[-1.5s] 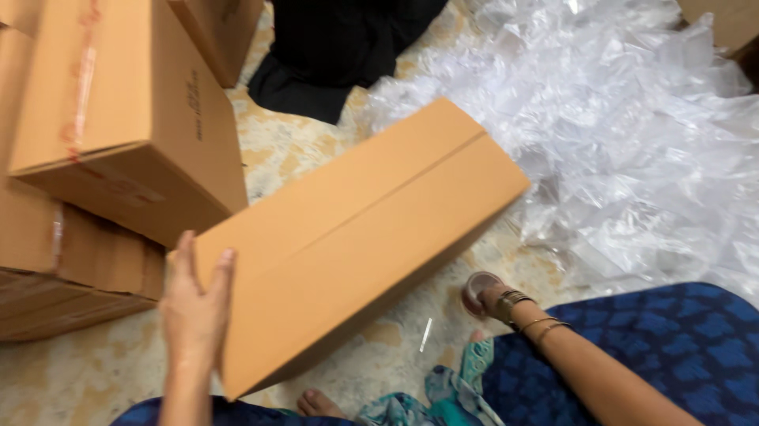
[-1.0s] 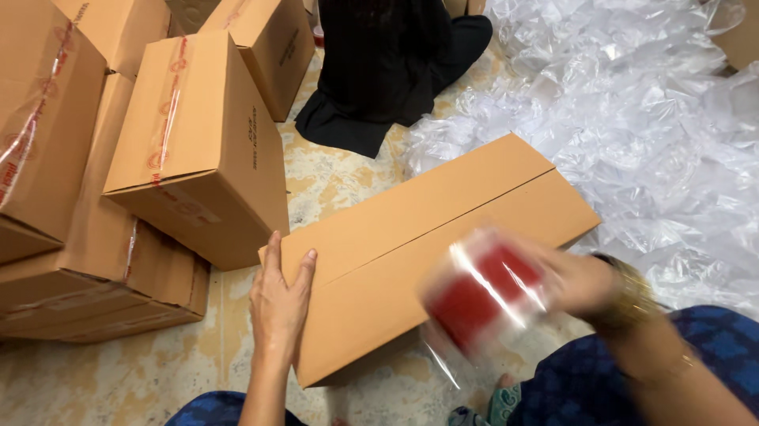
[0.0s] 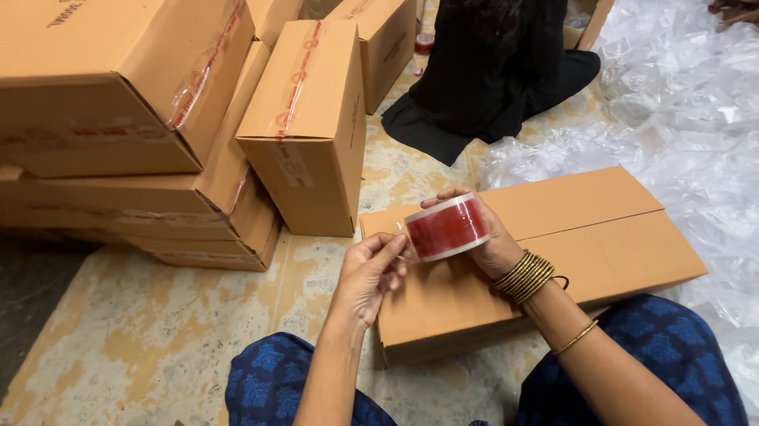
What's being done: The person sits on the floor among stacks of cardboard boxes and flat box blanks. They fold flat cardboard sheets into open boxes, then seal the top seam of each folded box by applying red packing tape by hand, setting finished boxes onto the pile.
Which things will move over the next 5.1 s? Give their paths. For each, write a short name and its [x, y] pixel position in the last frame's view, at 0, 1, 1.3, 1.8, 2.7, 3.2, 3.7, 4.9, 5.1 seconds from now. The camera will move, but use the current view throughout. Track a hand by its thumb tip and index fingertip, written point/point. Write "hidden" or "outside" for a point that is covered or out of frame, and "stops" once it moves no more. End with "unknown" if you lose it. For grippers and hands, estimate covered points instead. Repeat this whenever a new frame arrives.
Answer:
brown cardboard box: [534, 254] [535, 255] [528, 259] [519, 251] [522, 253] [508, 263] [529, 271] [486, 274] [487, 274]
roll of red packing tape: [447, 228] [443, 243] [431, 247] [430, 246] [400, 216] [382, 212] [455, 223] outside [735, 297]
left hand: [400, 236]/[404, 244] [289, 289]/[285, 301] [307, 286]/[308, 297] [368, 279]/[368, 288] [335, 309]/[362, 314] [351, 194]/[350, 187] [372, 194]/[349, 192] [368, 197]/[339, 200] [367, 197]/[338, 202]
right hand: [456, 212]/[443, 194] [450, 240]/[440, 203] [440, 247]/[435, 212] [444, 263]/[438, 219] [420, 228]/[415, 194] [404, 223]/[400, 189] [476, 232]/[468, 183] outside outside/[758, 253]

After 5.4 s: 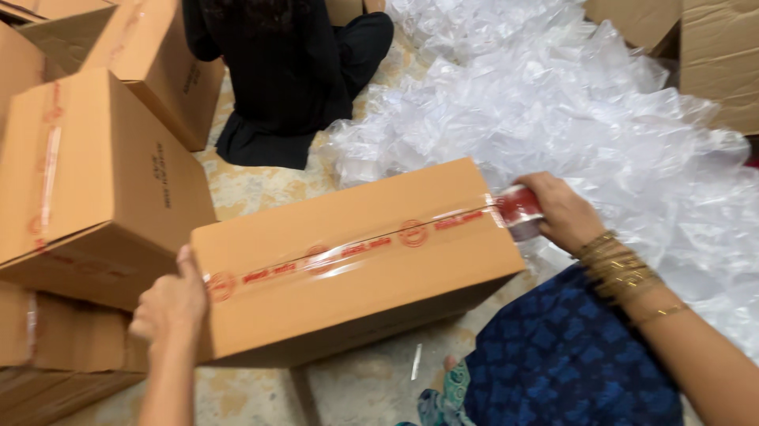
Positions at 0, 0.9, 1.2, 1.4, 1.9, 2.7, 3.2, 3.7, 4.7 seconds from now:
brown cardboard box: [353, 263] [314, 226] [299, 213] [291, 210] stops
roll of red packing tape: [519, 212] [447, 311] [386, 327] [328, 323] [327, 322] [345, 337] [355, 351] [357, 347] [358, 340]
small metal cutter blade: [416, 361] hidden hidden hidden hidden hidden hidden hidden [405, 329]
left hand: [184, 246]/[177, 282] [410, 295]/[332, 272] [323, 290]/[261, 269] [297, 318]/[260, 302] [340, 334]/[331, 332] [347, 338]/[348, 329] [341, 326]/[335, 322] [344, 322]/[345, 316] [344, 318]/[345, 312]
right hand: [542, 218]/[521, 182] [453, 350]/[461, 279] [402, 369]/[396, 317] [357, 356]/[345, 335] [354, 352]/[347, 327] [359, 340]/[360, 332] [358, 322]/[357, 334] [410, 372]/[412, 357] [419, 332]/[413, 331]

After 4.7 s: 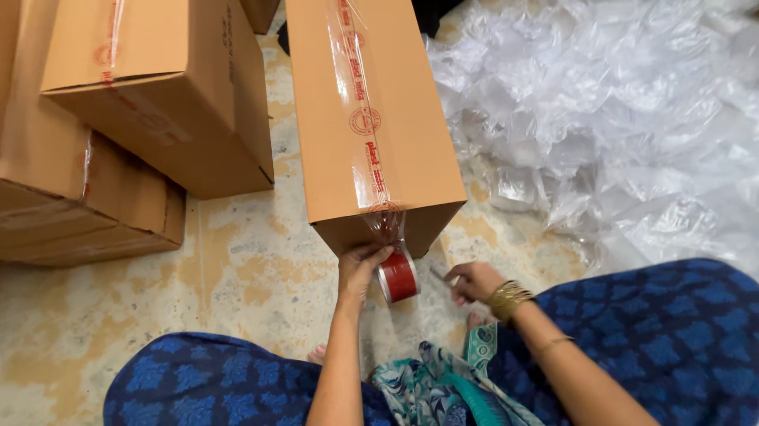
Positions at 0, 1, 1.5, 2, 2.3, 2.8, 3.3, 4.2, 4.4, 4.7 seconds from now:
roll of red packing tape: [397, 276] [394, 271] [386, 294] [417, 311] [426, 304] [454, 272] [478, 243] stops
small metal cutter blade: [441, 278] [473, 293] [492, 301] stops
left hand: [389, 250]/[389, 245] [385, 246]/[382, 244] [390, 261]/[388, 265] [420, 267]/[414, 272] [415, 263]/[404, 262] [397, 232]/[390, 232] [405, 247]/[405, 245] [407, 258]/[400, 251] [392, 254]/[384, 253] [405, 239]/[382, 225]
right hand: [455, 285]/[448, 282] [419, 250]/[412, 243] [463, 267]/[463, 259] [430, 278]/[430, 275] [441, 275]/[445, 271] [454, 274]/[456, 266] [434, 246]/[436, 224] [425, 242]/[424, 238] [419, 238]/[419, 236] [418, 237]/[418, 233]

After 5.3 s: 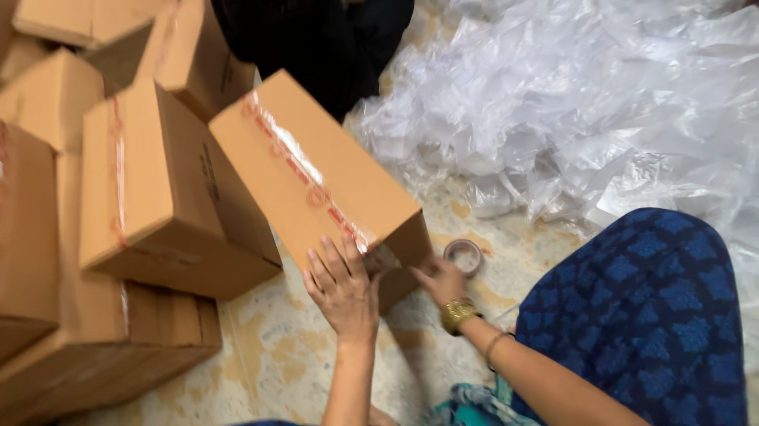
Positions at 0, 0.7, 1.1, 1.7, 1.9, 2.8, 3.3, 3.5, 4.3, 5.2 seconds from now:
brown cardboard box: [323, 187] [324, 190] [350, 195] [384, 219] [381, 207] outside [17, 133] [32, 149] [3, 136] hidden
left hand: [381, 273]/[344, 234] [374, 293]/[347, 235] [414, 312]/[385, 285] [354, 300]/[402, 276] [345, 288]/[396, 259] outside [290, 344]/[261, 316] [322, 342]/[293, 326] [373, 339]/[345, 324] unknown
right hand: [419, 274]/[427, 274] [432, 250]/[428, 249] [413, 227]/[415, 193] [493, 287]/[482, 256] [480, 277]/[475, 241] outside [57, 157]/[6, 36] [30, 127]/outside [110, 146]/[91, 116] unknown

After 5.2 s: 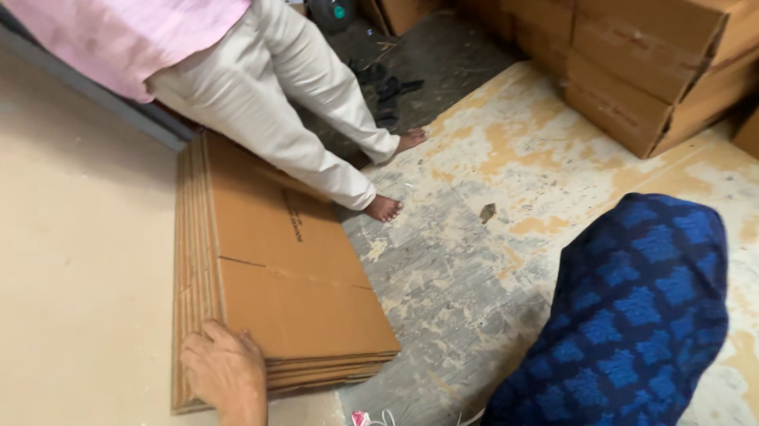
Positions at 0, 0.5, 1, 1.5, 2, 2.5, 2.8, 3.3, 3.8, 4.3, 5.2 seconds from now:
foldable brown cardboard box: [296, 260] [295, 261] [376, 278] [495, 207] [748, 157] hidden outside outside outside outside outside
left hand: [246, 332]/[212, 331] [259, 326]/[233, 293] [385, 304]/[387, 298] [477, 236]/[481, 215] [563, 142]/[551, 118] outside outside outside outside outside outside

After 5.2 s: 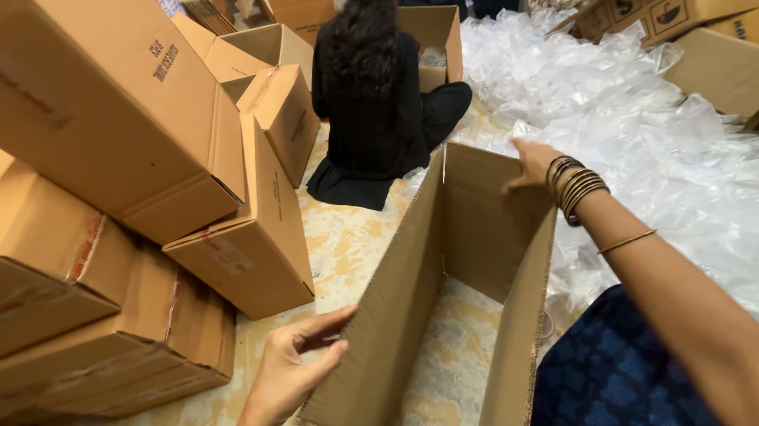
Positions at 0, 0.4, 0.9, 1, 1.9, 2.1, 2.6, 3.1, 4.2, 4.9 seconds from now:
roll of red packing tape: [542, 334] [542, 334] [542, 334] [542, 334] [542, 334] [542, 334] [542, 334] [542, 334] [542, 334] [535, 388]
foldable brown cardboard box: [451, 290] [466, 297] [416, 308] [417, 305] [430, 318] [422, 317] [419, 324] [414, 313] [412, 310] [436, 301]
left hand: [336, 350]/[342, 313] [350, 383]/[351, 369] [368, 329]/[386, 297] [347, 309]/[325, 279] [378, 349]/[371, 339] [373, 346]/[371, 334] [268, 369]/[249, 345] [342, 380]/[275, 354] [309, 308]/[296, 289] [334, 311]/[312, 297]
right hand: [505, 180]/[508, 126] [504, 193]/[473, 154] [517, 282]/[480, 251] [508, 274]/[478, 253] [460, 188]/[468, 160] [437, 188]/[443, 168] [464, 184]/[492, 162] [469, 203]/[494, 198] [534, 348]/[525, 331] [567, 409]/[523, 356]

